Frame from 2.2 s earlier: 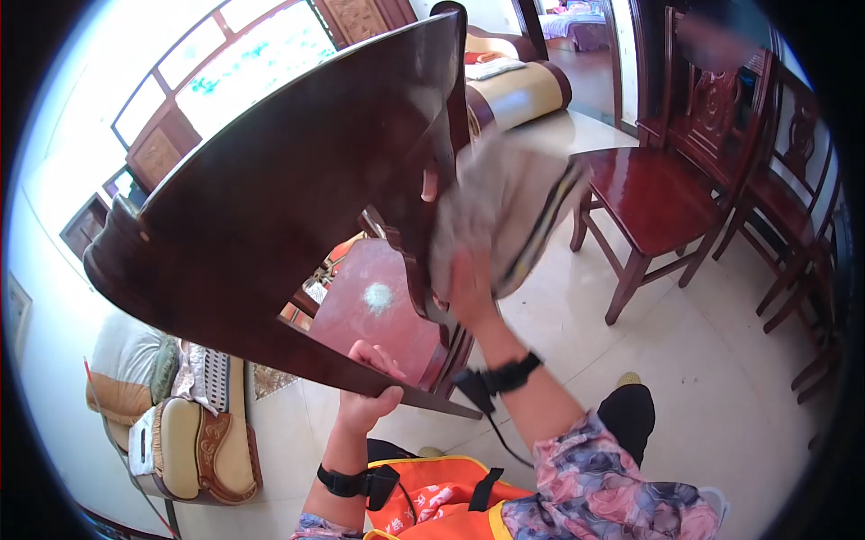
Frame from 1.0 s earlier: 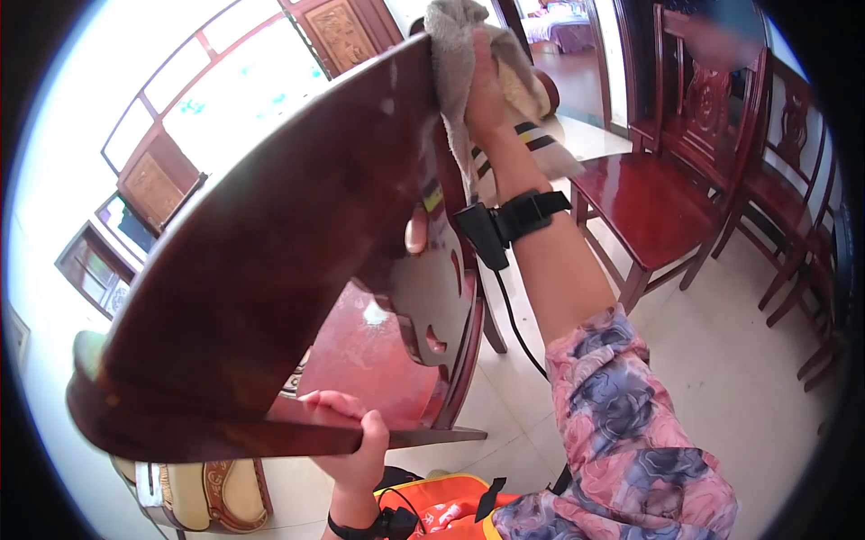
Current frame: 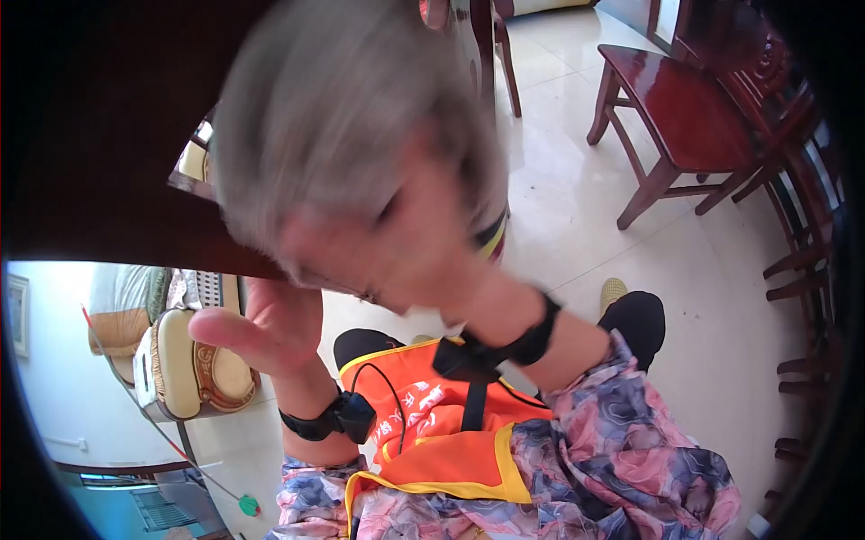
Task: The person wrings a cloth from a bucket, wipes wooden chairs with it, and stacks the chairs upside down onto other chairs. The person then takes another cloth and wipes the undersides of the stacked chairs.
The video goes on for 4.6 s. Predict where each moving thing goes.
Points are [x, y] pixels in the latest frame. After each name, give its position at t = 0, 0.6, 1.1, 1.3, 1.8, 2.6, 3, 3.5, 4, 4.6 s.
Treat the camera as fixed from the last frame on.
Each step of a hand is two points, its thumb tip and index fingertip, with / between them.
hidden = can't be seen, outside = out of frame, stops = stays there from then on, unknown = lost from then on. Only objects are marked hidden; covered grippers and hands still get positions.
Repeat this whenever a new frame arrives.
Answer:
dark red wooden chair: [176, 121] [399, 183] [390, 196] [384, 186] [346, 203] [414, 158] [398, 145] [423, 155] [433, 143] [430, 141]
gray striped cloth: [351, 135] [418, 247] [463, 271] [424, 246] [412, 246] [523, 193] [494, 124] [507, 156] [510, 195] [505, 171]
left hand: [175, 340]/[253, 189] [330, 240]/[283, 203] [337, 240]/[285, 204] [330, 244]/[287, 208] [347, 240]/[294, 210] [341, 246]/[281, 213] [349, 244]/[275, 213] [341, 247]/[284, 210] [346, 258]/[277, 213] [348, 248]/[281, 209]
right hand: [355, 194]/[357, 106] [407, 257]/[418, 236] [462, 270]/[458, 250] [411, 250]/[414, 238] [413, 241]/[426, 230] [528, 147]/[514, 142] [505, 134]/[500, 129] [498, 136]/[495, 130] [512, 176]/[508, 167] [506, 168]/[506, 155]

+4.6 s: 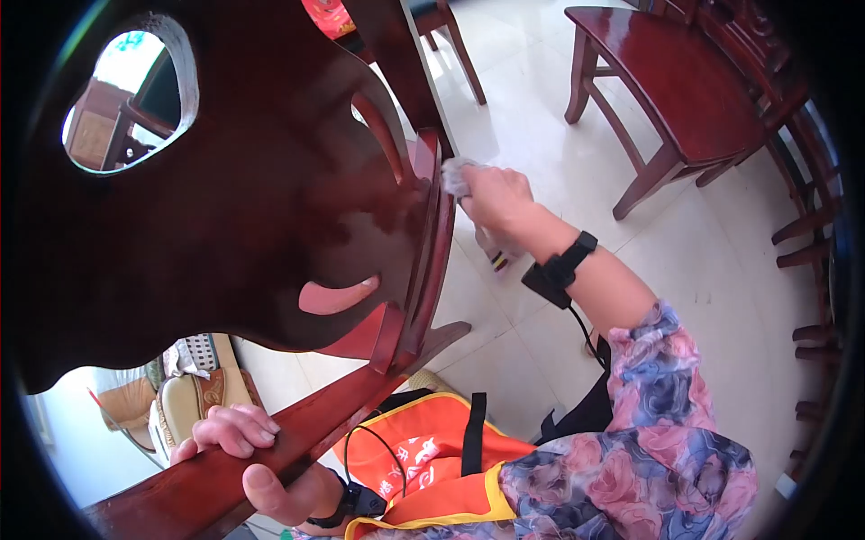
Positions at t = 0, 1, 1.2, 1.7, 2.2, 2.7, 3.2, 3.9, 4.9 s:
dark red wooden chair: [331, 250] [334, 292] [335, 296] [357, 292] [352, 305] [366, 307] [347, 272] [313, 264] [345, 280]
gray striped cloth: [470, 200] [448, 356] [466, 358] [458, 311] [444, 320] [471, 318] [482, 276] [451, 236] [441, 293]
left hand: [255, 475]/[181, 424] [246, 461]/[185, 412] [243, 461]/[185, 411] [247, 503]/[192, 461] [224, 528]/[184, 484] [235, 514]/[199, 468] [242, 434]/[205, 415] [194, 428]/[167, 407] [395, 345]/[410, 326]
right hand: [471, 197]/[468, 177] [407, 345]/[418, 345] [434, 339]/[445, 344] [433, 334]/[428, 330] [414, 346]/[406, 344] [454, 329]/[454, 334] [474, 242]/[471, 230] [409, 224]/[404, 185] [443, 299]/[446, 269]

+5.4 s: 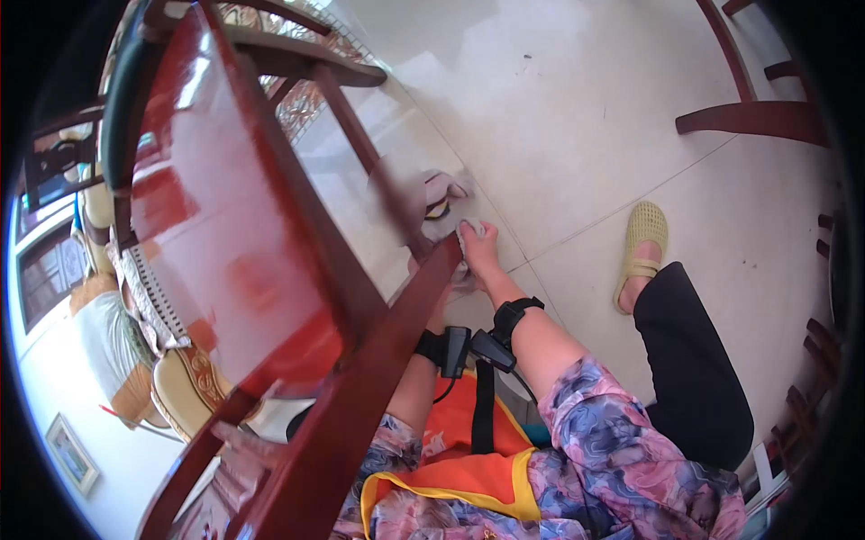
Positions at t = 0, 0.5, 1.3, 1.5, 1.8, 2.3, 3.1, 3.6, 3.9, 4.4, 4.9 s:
dark red wooden chair: [257, 270] [257, 270] [257, 270] [257, 270] [257, 270] [257, 270] [280, 297] [243, 289] [256, 289] [288, 254] [295, 270]
gray striped cloth: [443, 216] [450, 237] hidden hidden outside outside [429, 520] [424, 462] outside [460, 423] [524, 130]
left hand: [422, 227]/[424, 214] [465, 263]/[464, 249] unknown
right hand: [464, 223]/[474, 222] [457, 249]/[470, 250] unknown

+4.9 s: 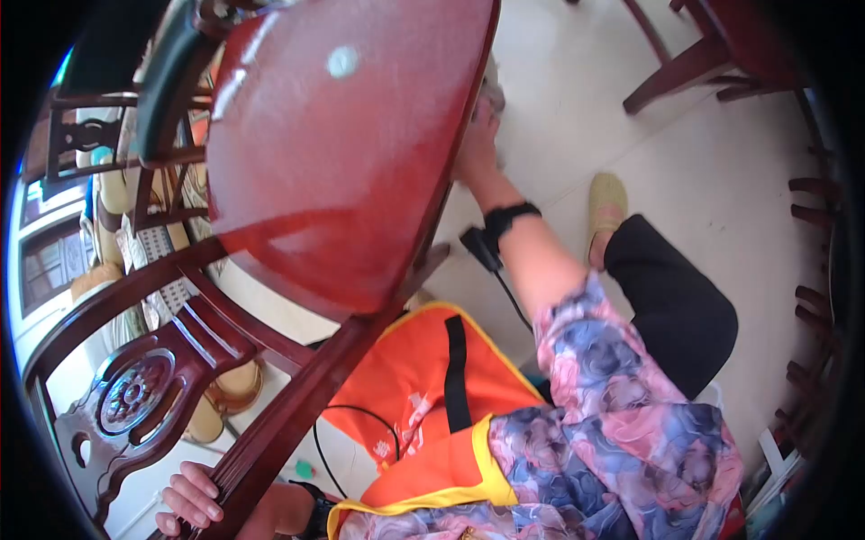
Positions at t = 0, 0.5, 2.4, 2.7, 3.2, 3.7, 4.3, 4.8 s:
dark red wooden chair: [318, 209] [329, 208] hidden [325, 222] [287, 184] [289, 223] [237, 183] [182, 356]
gray striped cloth: [489, 94] [443, 206] hidden [410, 308] [498, 118] [458, 251] [497, 148] [493, 252]
right hand: [443, 129]/[457, 107] [421, 243]/[414, 224] unknown

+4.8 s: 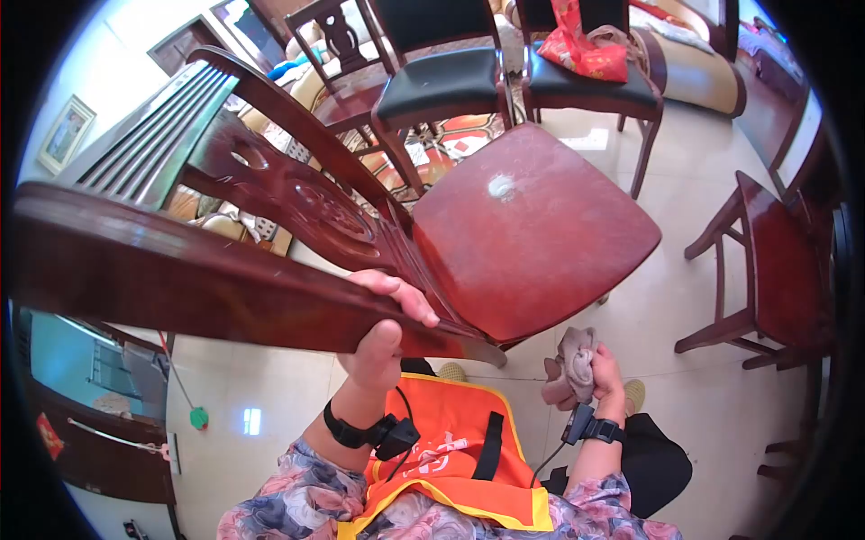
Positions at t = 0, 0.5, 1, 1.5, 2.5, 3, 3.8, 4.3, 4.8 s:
dark red wooden chair: [473, 250] [484, 246] [495, 214] [470, 212] [467, 231] [473, 234] [474, 247] [491, 242] [491, 242]
gray striped cloth: [570, 367] [594, 353] [433, 218] [383, 227] [360, 230] [432, 267] [492, 306] [640, 377] outside
left hand: [390, 331]/[390, 280] [255, 368]/[208, 281] [318, 335]/[295, 245] [331, 343]/[317, 222] [328, 338]/[312, 250] [320, 339]/[320, 238] [311, 352]/[323, 249] unknown
right hand: [582, 349]/[577, 340] [614, 342]/[603, 316] [434, 189]/[413, 174] [405, 243]/[381, 227] [372, 241]/[342, 222] [427, 245]/[412, 234] [503, 302]/[481, 292] [672, 403]/[681, 345] unknown

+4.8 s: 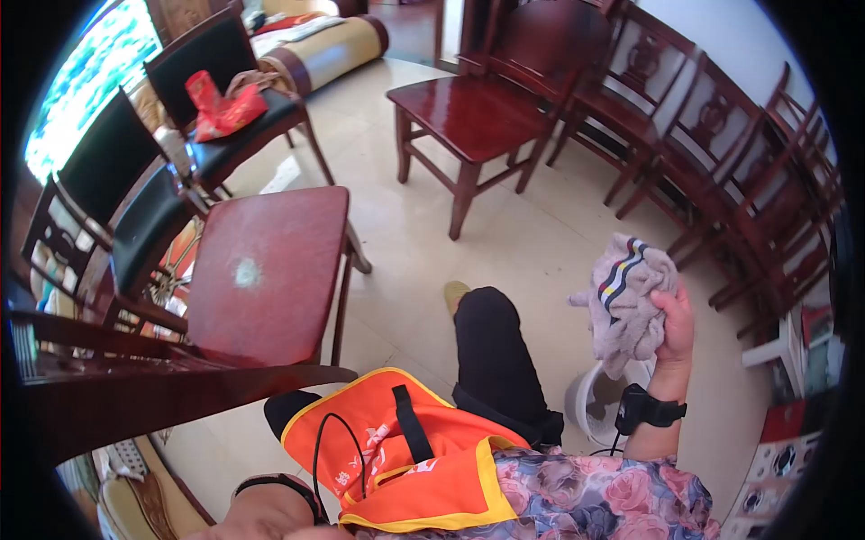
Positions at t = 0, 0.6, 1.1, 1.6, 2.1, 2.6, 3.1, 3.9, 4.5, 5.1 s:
dark red wooden chair: [250, 304] [250, 304] [250, 304] [250, 304] [265, 290] [262, 270] [533, 147] [805, 124] [737, 53] [724, 58]
gray striped cloth: [559, 363] [648, 413] [611, 397] [611, 397] [611, 397] [611, 397] [611, 397] hidden hidden hidden

